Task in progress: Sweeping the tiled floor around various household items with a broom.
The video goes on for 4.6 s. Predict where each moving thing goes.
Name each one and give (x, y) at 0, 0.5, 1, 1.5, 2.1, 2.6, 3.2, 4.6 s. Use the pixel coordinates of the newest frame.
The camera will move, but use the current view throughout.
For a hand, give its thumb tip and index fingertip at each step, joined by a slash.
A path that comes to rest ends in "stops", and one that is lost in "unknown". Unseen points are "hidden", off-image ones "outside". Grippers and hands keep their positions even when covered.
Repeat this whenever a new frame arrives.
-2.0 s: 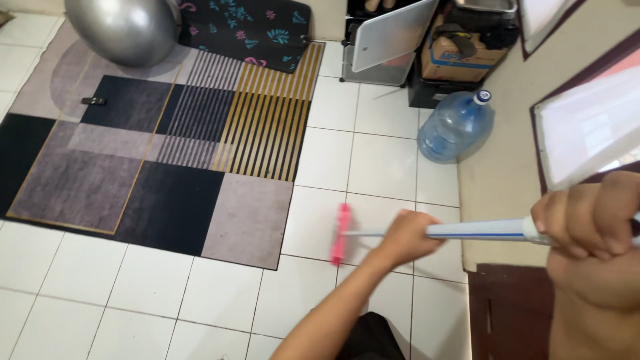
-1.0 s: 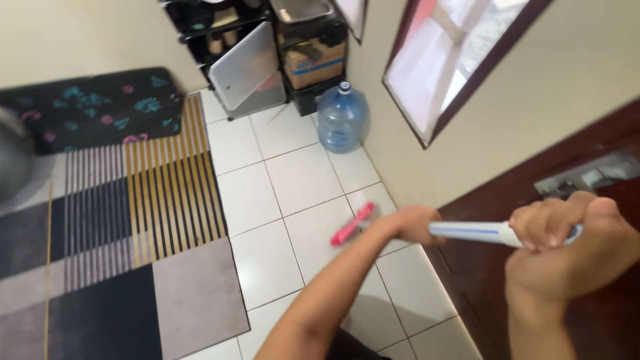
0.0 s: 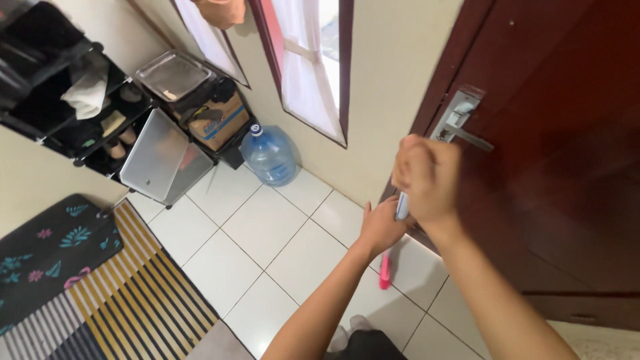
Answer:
broom with pink head and white-blue handle: (401, 212) (350, 240) (433, 274) (485, 278) (464, 263) (339, 254) (387, 236) outside
left hand: (414, 219)/(411, 213) (357, 236)/(353, 233) (447, 248)/(450, 241) (492, 285)/(477, 295) (498, 281)/(499, 270) (347, 246)/(345, 251) (411, 233)/(405, 234) outside
right hand: (411, 141)/(415, 176) (389, 190)/(398, 221) (432, 219)/(431, 229) (512, 230)/(544, 256) (524, 255)/(527, 273) (413, 204)/(415, 240) (366, 175)/(384, 206) outside

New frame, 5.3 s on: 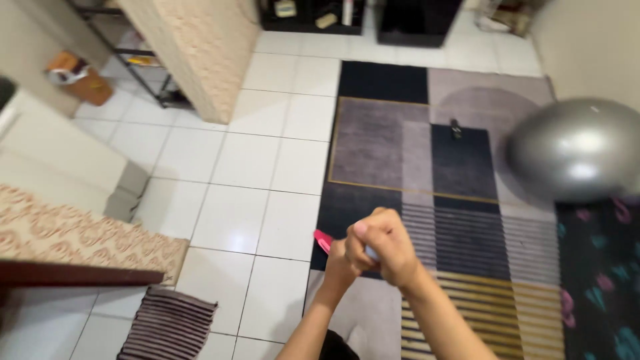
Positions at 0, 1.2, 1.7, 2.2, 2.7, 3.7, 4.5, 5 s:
broom with pink head and white-blue handle: (340, 250) (268, 86) (235, 4) (226, 5) outside outside (109, 37) (125, 55)
left hand: (372, 245)/(368, 249) (278, 103)/(279, 108) (250, 26)/(251, 28) (239, 27)/(237, 28) outside (133, 12)/(138, 22) (124, 69)/(126, 72) (141, 82)/(138, 82)
right hand: (360, 220)/(374, 258) (258, 16)/(275, 34) outside outside outside outside outside (66, 2)/(96, 3)

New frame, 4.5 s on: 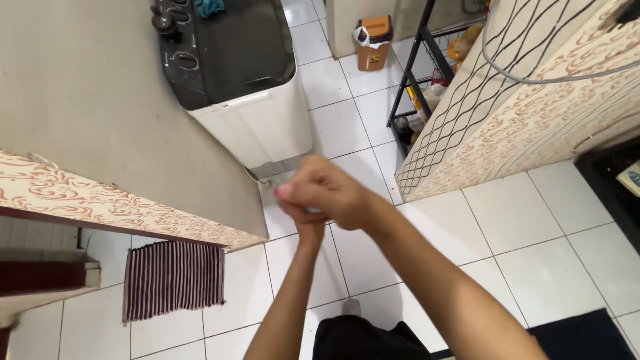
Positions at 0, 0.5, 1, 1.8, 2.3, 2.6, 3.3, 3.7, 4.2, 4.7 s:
broom with pink head and white-blue handle: (311, 212) (295, 245) (466, 250) (505, 268) outside outside outside outside outside outside
left hand: (317, 197)/(314, 200) (305, 232)/(303, 228) (462, 246)/(468, 242) (479, 263)/(472, 264) outside outside outside outside outside outside
right hand: (288, 190)/(326, 212) (280, 202)/(313, 228) (549, 197)/(552, 263) (632, 238)/(616, 273) outside outside outside outside outside outside

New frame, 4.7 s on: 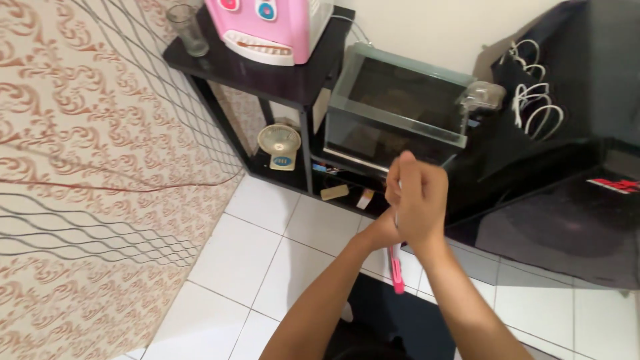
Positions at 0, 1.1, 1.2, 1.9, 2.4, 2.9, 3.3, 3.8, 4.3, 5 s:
broom with pink head and white-blue handle: (395, 245) (239, 267) (230, 272) (226, 332) outside outside outside outside outside outside
left hand: (421, 230)/(424, 206) (258, 255)/(256, 252) (250, 262)/(248, 259) (272, 291)/(244, 258) outside outside outside outside outside outside
right hand: (405, 158)/(401, 196) (234, 213)/(256, 246) (222, 216)/(245, 248) (150, 348)/outside outside outside outside outside outside outside

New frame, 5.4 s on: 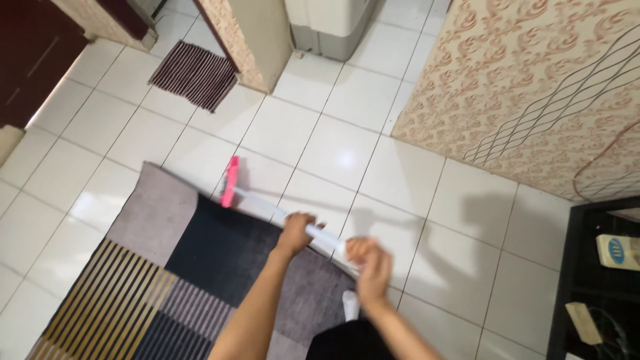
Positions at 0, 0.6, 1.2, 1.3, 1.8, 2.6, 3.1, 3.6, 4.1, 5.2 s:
broom with pink head and white-blue handle: (311, 231) (460, 243) (414, 182) (429, 178) (596, 246) outside outside (585, 202) (563, 192) (609, 170)
left hand: (323, 226)/(312, 229) (474, 272)/(485, 240) (423, 190)/(422, 186) (435, 185)/(428, 185) (612, 237)/(621, 218) outside (614, 233)/(617, 211) (615, 191)/(617, 180) (583, 179)/(579, 165) (600, 195)/(611, 175)
right hand: (377, 239)/(359, 263) (456, 232)/(445, 252) (484, 146)/(456, 176) (510, 138)/(482, 168) outside outside outside outside outside/(627, 137) (636, 142)/(619, 163)

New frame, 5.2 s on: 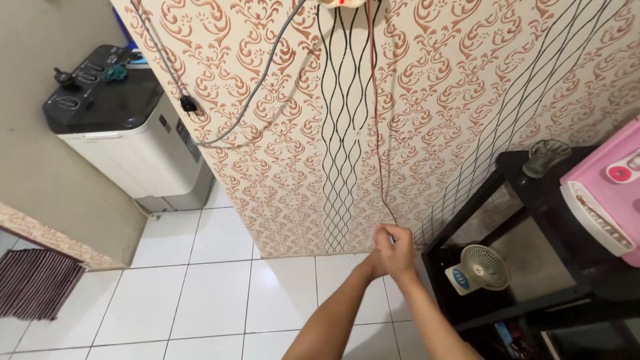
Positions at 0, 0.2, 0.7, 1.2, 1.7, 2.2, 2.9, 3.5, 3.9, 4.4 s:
broom with pink head and white-blue handle: (391, 241) (378, 263) (357, 235) (415, 244) (344, 234) (331, 228) (426, 311) (302, 285) (368, 247) (401, 239)
left hand: (406, 256)/(406, 236) (394, 240)/(392, 231) (395, 224)/(386, 231) (422, 255)/(422, 240) (343, 240)/(344, 232) (348, 233)/(345, 229) (442, 298)/(441, 281) (308, 287)/(305, 282) (388, 253)/(385, 251) (418, 242)/(417, 232)
right hand: (378, 227)/(380, 243) (376, 201)/(376, 224) (406, 176)/(407, 201) (406, 221)/(405, 229) (323, 199)/(322, 215) (356, 193)/(347, 208) (415, 259)/(418, 278) (349, 253)/(347, 274) (442, 178)/(439, 208) (392, 195)/(388, 213)

